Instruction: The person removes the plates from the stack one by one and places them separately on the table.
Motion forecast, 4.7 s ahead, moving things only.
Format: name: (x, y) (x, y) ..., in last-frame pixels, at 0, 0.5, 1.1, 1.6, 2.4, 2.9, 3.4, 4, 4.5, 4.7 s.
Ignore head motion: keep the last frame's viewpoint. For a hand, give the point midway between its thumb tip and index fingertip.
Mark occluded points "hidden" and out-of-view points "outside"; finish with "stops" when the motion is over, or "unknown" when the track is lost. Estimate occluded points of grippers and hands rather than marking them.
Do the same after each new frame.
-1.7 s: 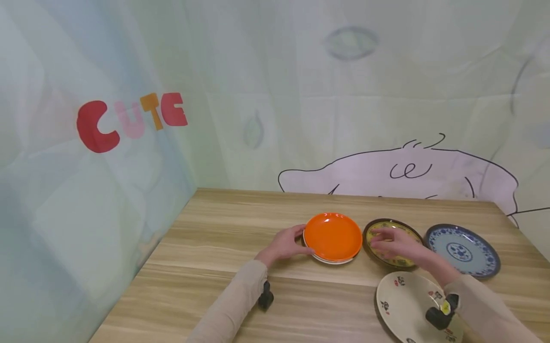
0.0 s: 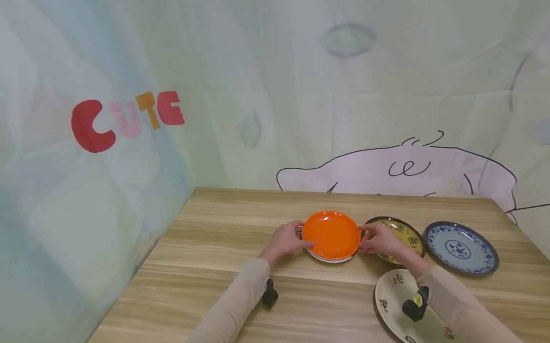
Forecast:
orange plate: (331, 234) (330, 234) (327, 237) (325, 237) (323, 237) (322, 237) (313, 234) (289, 224) (270, 221) (267, 224)
left hand: (300, 234) (298, 232) (295, 231) (292, 230) (289, 230) (287, 230) (280, 226) (257, 221) (238, 221) (235, 222)

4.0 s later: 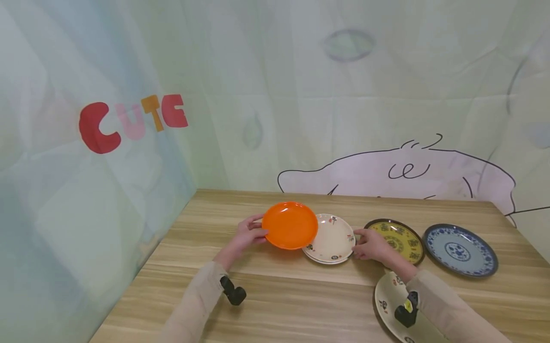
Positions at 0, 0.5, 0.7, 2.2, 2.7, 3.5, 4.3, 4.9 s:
orange plate: (290, 225) (271, 223) (268, 225) (271, 236) stops
left hand: (258, 222) (239, 222) (236, 223) (240, 235) (240, 236) (239, 236) (257, 220) (286, 228)

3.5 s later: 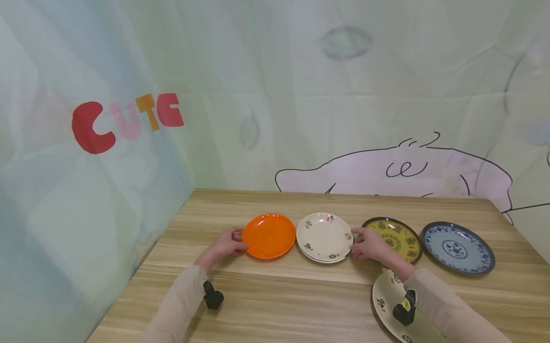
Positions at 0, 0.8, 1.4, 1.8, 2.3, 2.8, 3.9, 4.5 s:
small cream floral plate: (325, 236) (325, 236) (325, 236) (325, 236) (324, 236) (323, 236) (322, 236) (309, 230)
left hand: (237, 236) (254, 220) (284, 228) (290, 229) (292, 230) (292, 228) (289, 227) (278, 223)

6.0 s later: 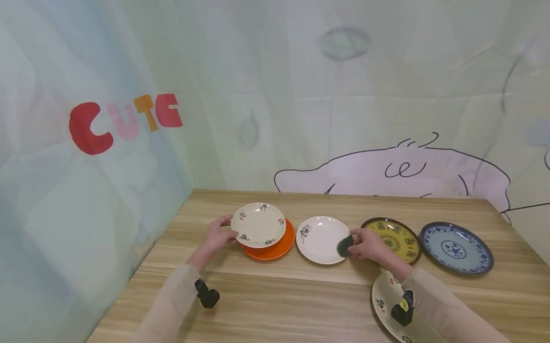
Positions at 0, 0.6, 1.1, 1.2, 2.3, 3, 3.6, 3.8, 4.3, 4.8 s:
small cream floral plate: (259, 225) (236, 223) (222, 225) (218, 225) (215, 233) stops
left hand: (226, 224) (205, 226) (191, 232) (188, 232) (185, 239) stops

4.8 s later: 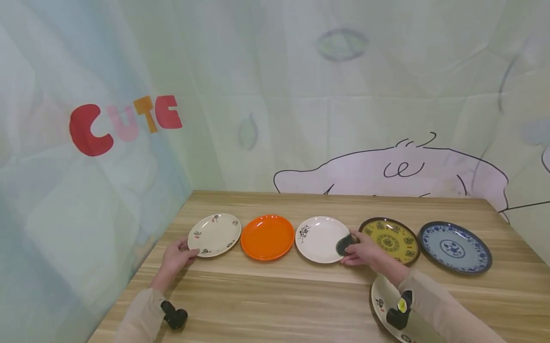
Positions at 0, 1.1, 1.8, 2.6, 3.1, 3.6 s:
white plate with dark green patch: (324, 239) (320, 243) (294, 267) (265, 291) (258, 297) (258, 295)
right hand: (337, 239) (335, 242) (310, 259) (283, 276) (277, 281) (276, 280)

